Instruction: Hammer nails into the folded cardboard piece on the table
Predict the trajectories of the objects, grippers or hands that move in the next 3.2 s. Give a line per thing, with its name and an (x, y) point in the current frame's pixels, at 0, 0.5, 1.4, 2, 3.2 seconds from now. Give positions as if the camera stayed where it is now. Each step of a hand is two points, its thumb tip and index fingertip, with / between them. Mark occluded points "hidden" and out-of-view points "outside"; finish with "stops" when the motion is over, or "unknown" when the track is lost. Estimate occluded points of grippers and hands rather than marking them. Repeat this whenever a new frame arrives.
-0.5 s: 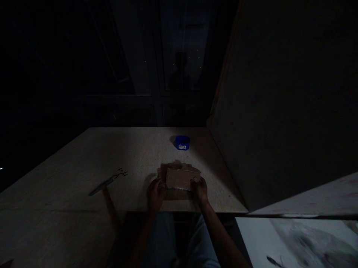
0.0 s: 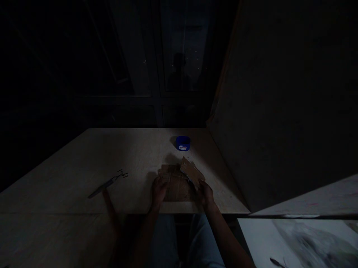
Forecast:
small torn cardboard piece: (192, 173) (195, 175) (196, 179) (174, 177) (175, 180)
small cardboard strip: hidden (175, 170) (165, 177) hidden hidden

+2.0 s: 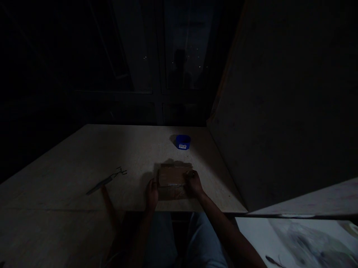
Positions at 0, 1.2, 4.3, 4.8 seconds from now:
wooden-handled hammer: (109, 202) (109, 202) (200, 190) (197, 184)
left hand: (155, 180)/(157, 178) (176, 189)/(167, 171) (124, 175)/(128, 175) (161, 170)/(162, 170)

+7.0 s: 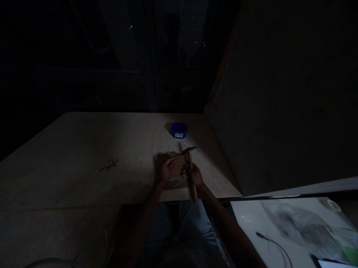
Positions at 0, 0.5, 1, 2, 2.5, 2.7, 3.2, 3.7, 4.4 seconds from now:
right hand: (187, 164)/(186, 167) (187, 165)/(186, 167) (187, 167)/(186, 166) (184, 173)/(183, 176) (184, 175)/(182, 176) (183, 176)/(181, 175) (183, 174)/(182, 176) (183, 164)/(183, 166) (194, 170)/(193, 170)

